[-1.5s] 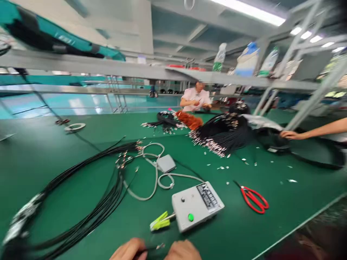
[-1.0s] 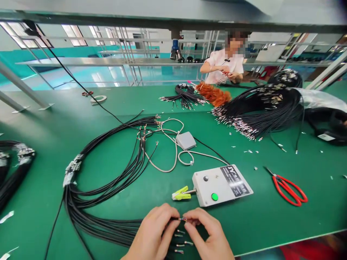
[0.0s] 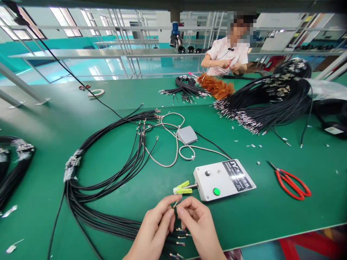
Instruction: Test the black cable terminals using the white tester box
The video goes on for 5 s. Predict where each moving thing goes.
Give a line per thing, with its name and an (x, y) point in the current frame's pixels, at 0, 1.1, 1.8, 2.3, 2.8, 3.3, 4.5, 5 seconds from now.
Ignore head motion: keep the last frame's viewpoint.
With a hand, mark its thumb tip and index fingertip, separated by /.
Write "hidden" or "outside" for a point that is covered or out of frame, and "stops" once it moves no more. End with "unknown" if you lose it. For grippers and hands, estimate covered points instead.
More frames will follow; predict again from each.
black cable with stripped end: (175, 207) (173, 203) (171, 190) (171, 190) (171, 190) (170, 190) (155, 200) (150, 154)
left hand: (175, 207)/(180, 203) (171, 201)/(173, 210) (170, 187)/(171, 195) (171, 187)/(172, 195) (171, 187)/(172, 194) (170, 188)/(172, 195) (155, 198)/(156, 206) (125, 147)/(119, 138)
right hand: (176, 206)/(177, 214) (187, 194)/(186, 191) (188, 185)/(189, 191) (187, 187)/(188, 189) (188, 186)/(188, 189) (231, 204)/(224, 202) (205, 226)/(195, 225) (206, 227)/(195, 226)

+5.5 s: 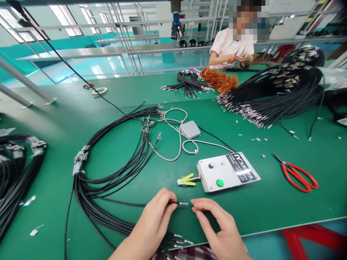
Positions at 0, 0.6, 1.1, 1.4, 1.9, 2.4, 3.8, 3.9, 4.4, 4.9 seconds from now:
black cable with stripped end: (177, 203) (172, 206) (171, 205) (171, 205) (171, 204) (170, 206) (174, 186) (174, 185) (176, 183) (176, 182)
left hand: (173, 201)/(177, 208) (170, 206)/(173, 220) (171, 204)/(173, 219) (172, 205)/(173, 219) (172, 204)/(173, 217) (172, 206)/(177, 197) (174, 184)/(175, 188) (175, 181)/(176, 187) stops
right hand: (200, 211)/(195, 210) (183, 197)/(179, 200) (176, 206)/(175, 204) (179, 198)/(178, 196) (179, 199)/(177, 202) (170, 204)/(173, 210) (192, 178)/(190, 181) (192, 177)/(190, 182) (190, 182)/(187, 176) (224, 199)/(221, 201)

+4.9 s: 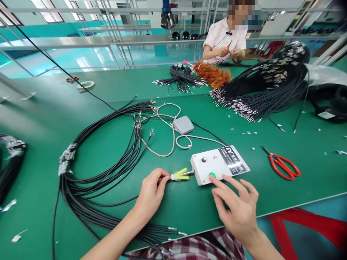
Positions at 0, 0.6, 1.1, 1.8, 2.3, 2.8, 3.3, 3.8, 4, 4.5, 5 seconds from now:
black cable with stripped end: (169, 178) (153, 179) (150, 152) stops
black cable with stripped end: hidden hidden hidden (172, 208) (170, 203) (168, 204) (167, 200) (165, 200) (162, 201) (165, 201) (167, 199)
left hand: (167, 176)/(169, 180) (153, 182)/(151, 187) (154, 177)/(155, 174) (175, 208)/(174, 218) (174, 204)/(170, 211) (175, 205)/(176, 200) (169, 193)/(167, 198) (167, 193)/(165, 197) (163, 192)/(168, 191) (167, 198)/(166, 200) (168, 194)/(167, 201)
right hand: (216, 192)/(213, 194) (211, 209)/(203, 212) (209, 205)/(201, 206) (182, 197)/(180, 203) (179, 201)/(179, 203) (170, 203)/(172, 208) (168, 198)/(168, 204) (164, 200)/(166, 203) (164, 199)/(164, 204) (168, 198)/(169, 206) (173, 200)/(171, 199)

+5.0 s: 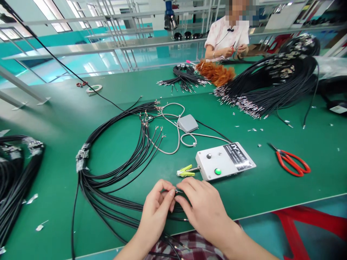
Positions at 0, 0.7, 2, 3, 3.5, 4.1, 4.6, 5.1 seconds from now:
black cable with stripped end: (175, 193) (173, 176) (175, 175) (164, 187) (156, 175) (159, 149) stops
black cable with stripped end: hidden hidden hidden hidden (175, 208) (178, 183) (179, 198) (175, 196)
left hand: (175, 188)/(174, 195) (173, 174)/(171, 179) (176, 173)/(174, 179) (167, 187)/(165, 189) (159, 176)/(156, 179) (175, 190)/(178, 188) (177, 202)/(184, 202) (175, 199)/(179, 210)
right hand: (180, 194)/(178, 193) (192, 169)/(192, 173) (227, 184)/(223, 184) (208, 202)/(200, 201) (208, 203)/(200, 201) (206, 200)/(199, 198) (191, 196)/(187, 196) (185, 184)/(182, 188)

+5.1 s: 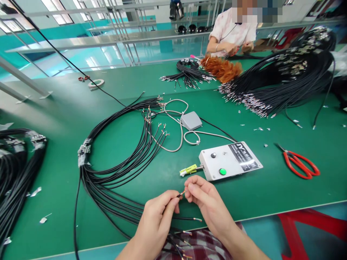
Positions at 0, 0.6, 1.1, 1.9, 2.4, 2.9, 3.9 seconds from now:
black cable with stripped end: (178, 196) (177, 195) (177, 197) (175, 196) (177, 195) (180, 200) (160, 198)
left hand: (178, 198)/(181, 210) (176, 197)/(179, 209) (176, 199)/(179, 212) (177, 198)/(178, 212) (175, 199)/(178, 206) (178, 200)/(183, 211) (161, 194)/(172, 184)
right hand: (188, 184)/(185, 187) (190, 186)/(187, 191) (185, 190)/(186, 195) (186, 195)/(186, 191) (184, 195)/(185, 197) (185, 202)/(185, 206) (170, 198)/(170, 209)

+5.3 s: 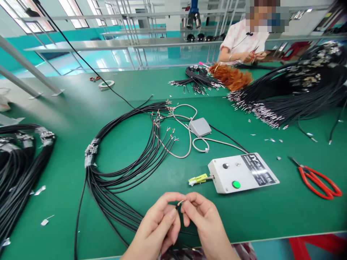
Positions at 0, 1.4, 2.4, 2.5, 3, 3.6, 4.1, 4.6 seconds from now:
black cable with stripped end: (177, 207) (183, 209) (187, 218) (186, 215) (183, 206) (188, 206) (189, 206) (185, 202)
left hand: (178, 207)/(185, 198) (186, 201)/(181, 205) (190, 219)/(182, 222) (187, 212)/(183, 218) (188, 207)/(184, 205) (190, 203)/(189, 208) (187, 207)/(193, 205) (187, 199)/(186, 205)
right hand: (182, 202)/(181, 206) (190, 209)/(189, 212) (196, 220)/(193, 221) (196, 218)/(193, 219) (187, 207)/(187, 217) (190, 206)/(193, 216) (193, 204)/(195, 213) (197, 203)/(194, 199)

